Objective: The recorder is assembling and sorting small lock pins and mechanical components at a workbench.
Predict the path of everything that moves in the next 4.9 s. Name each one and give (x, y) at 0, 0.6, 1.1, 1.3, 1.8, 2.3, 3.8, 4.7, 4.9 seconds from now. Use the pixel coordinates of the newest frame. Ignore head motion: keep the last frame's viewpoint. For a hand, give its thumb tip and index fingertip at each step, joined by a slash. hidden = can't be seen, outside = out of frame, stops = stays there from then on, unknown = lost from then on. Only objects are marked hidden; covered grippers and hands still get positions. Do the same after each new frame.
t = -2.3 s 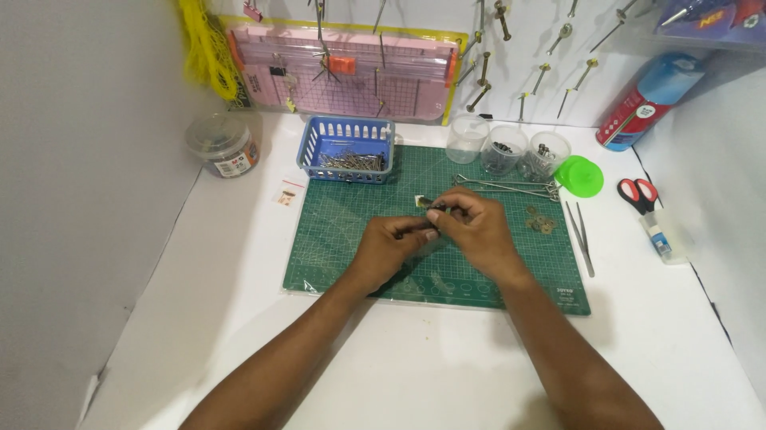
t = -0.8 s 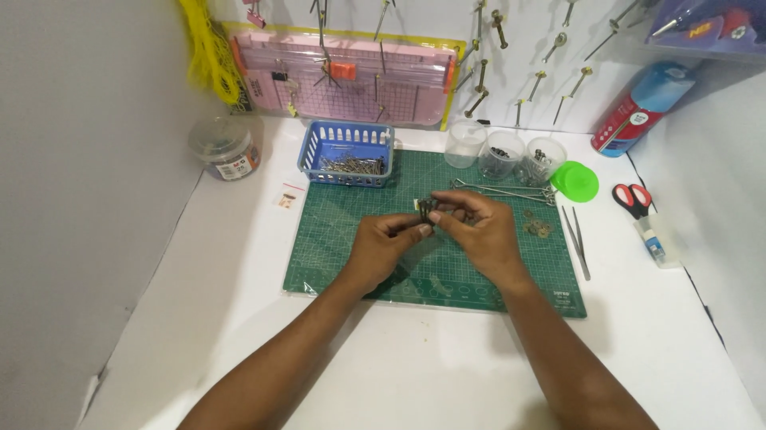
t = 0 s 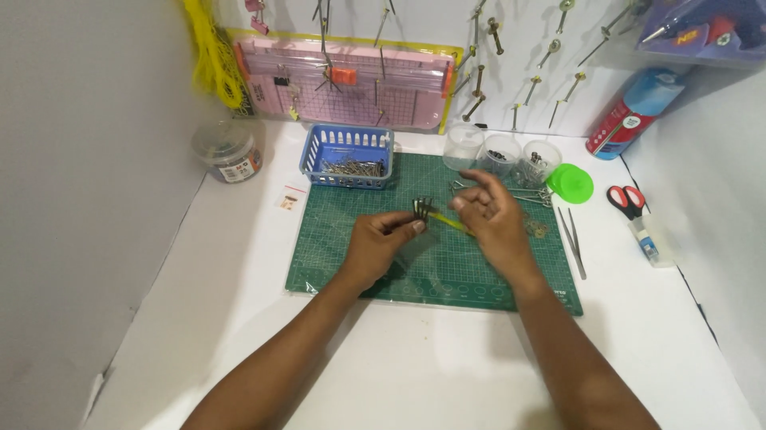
yellow-green cleaning brush: (450, 222) (445, 213) (426, 199) (421, 207) (430, 191) (415, 219) (456, 165) (458, 174) (444, 210)
bunch of dark metal pins: (420, 211) (386, 196) (400, 206) (403, 209) (405, 206) (406, 205) (412, 210) (424, 220) (420, 226)
left hand: (419, 228)/(423, 219) (387, 206)/(387, 201) (400, 220)/(402, 213) (403, 220)/(406, 215) (404, 221)/(409, 216) (405, 222)/(409, 216) (412, 227)/(417, 223) (419, 236)/(424, 233) (416, 239)/(423, 236)
right hand: (455, 205)/(455, 183) (459, 224)/(460, 216) (450, 207)/(449, 202) (453, 207)/(450, 202) (460, 200)/(456, 194) (451, 211)/(447, 206) (475, 193)/(475, 177) (482, 203)/(481, 186) (474, 223)/(473, 207)

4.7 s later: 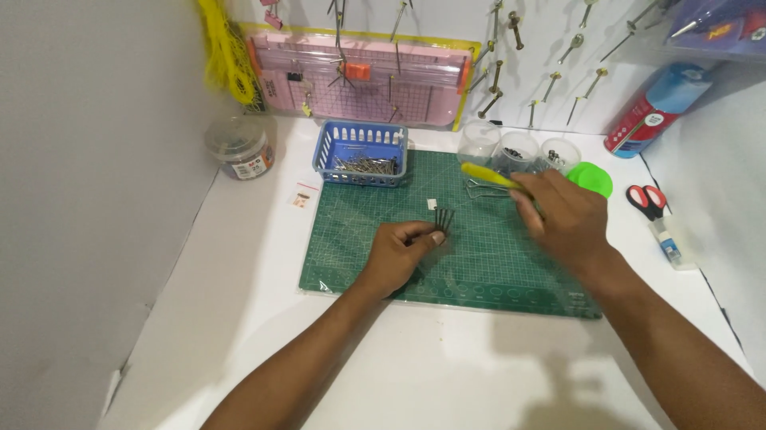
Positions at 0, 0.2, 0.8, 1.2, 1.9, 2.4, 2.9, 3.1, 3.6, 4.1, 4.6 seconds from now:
yellow-green cleaning brush: (503, 180) (479, 216) (466, 218) (445, 227) (445, 217) (469, 184) (442, 224) (468, 183) (446, 218) (472, 184) (441, 219)
bunch of dark metal pins: (443, 221) (439, 227) (430, 222) (424, 210) stops
left hand: (438, 237)/(443, 234) (435, 240)/(442, 237) (428, 235)/(423, 242) (418, 223)/(419, 228) (416, 222)/(419, 227) (418, 220)/(424, 222) stops
right hand: (505, 204)/(505, 187) (496, 225)/(495, 209) (480, 230)/(480, 215) (461, 232)/(460, 216) (460, 228)/(459, 211) (471, 208)/(472, 193) (459, 230)/(457, 212) (470, 204)/(471, 189) (463, 225)/(462, 207) (475, 203)/(477, 188) (452, 224)/(452, 208)

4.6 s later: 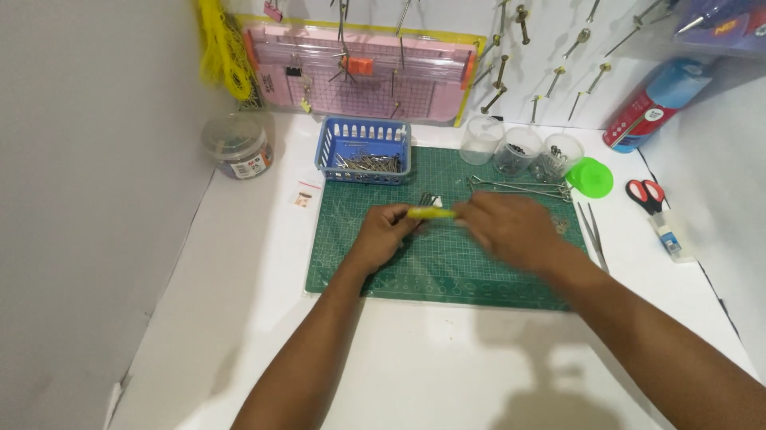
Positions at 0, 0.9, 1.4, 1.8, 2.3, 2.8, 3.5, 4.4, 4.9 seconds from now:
yellow-green cleaning brush: (448, 214) (486, 168) (451, 217) (452, 224) (471, 173) (440, 218) (444, 213) (464, 190) (451, 204)
right hand: (460, 219)/(459, 202) (488, 190)/(489, 175) (463, 219)/(465, 204) (466, 228)/(466, 212) (477, 194)/(478, 179) (455, 218)/(454, 203) (458, 217)/(458, 202) (468, 207)/(472, 193) (462, 214)/(463, 199)

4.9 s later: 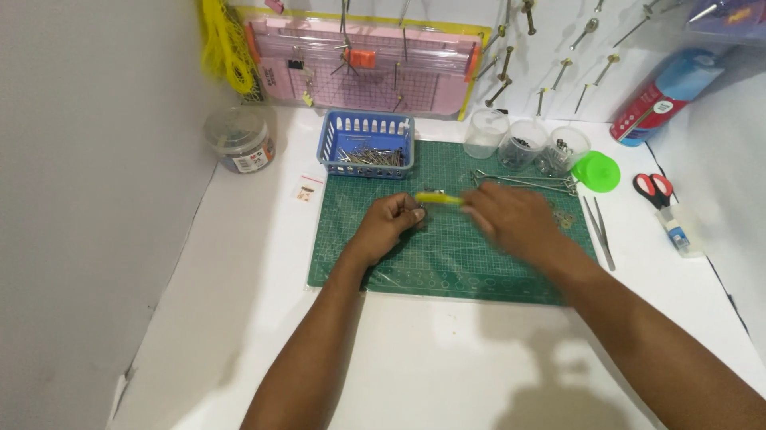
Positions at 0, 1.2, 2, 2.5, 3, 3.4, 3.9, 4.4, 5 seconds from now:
yellow-green cleaning brush: (455, 201) (450, 219) (484, 175) (453, 216) (483, 172) (472, 182) (479, 204) (477, 208) (486, 217)
bunch of dark metal pins: (423, 205) (425, 203) (426, 203) (427, 199) (427, 200) (424, 198) (424, 195) (441, 209) (465, 231)
left hand: (422, 216)/(418, 219) (423, 214)/(417, 219) (420, 213)/(420, 219) (422, 210)/(428, 214) (420, 205)/(426, 217) (414, 202)/(419, 213) (416, 198)/(417, 212) (432, 213)/(428, 213) (462, 237)/(456, 236)
right hand: (466, 210)/(467, 195) (462, 219)/(464, 206) (483, 194)/(484, 180) (465, 215)/(465, 202) (481, 192)/(486, 179) (472, 199)/(475, 187) (485, 217)/(486, 204) (473, 232)/(474, 208) (474, 231)/(469, 227)

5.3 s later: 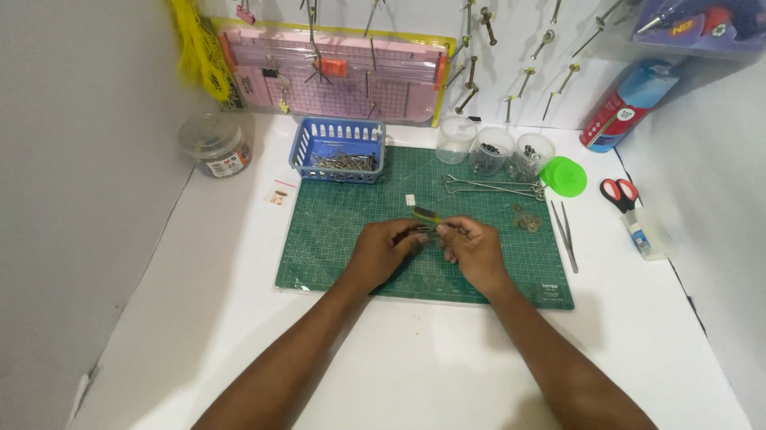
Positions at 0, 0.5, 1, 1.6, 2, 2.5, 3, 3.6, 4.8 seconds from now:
right hand: (440, 230)/(436, 229) (437, 233)/(429, 229) (432, 242)/(425, 233) (438, 234)/(435, 226) (438, 234)/(432, 232) (441, 225)/(432, 219) (445, 222)/(433, 219) (451, 218)/(433, 225) (440, 228)/(435, 222)

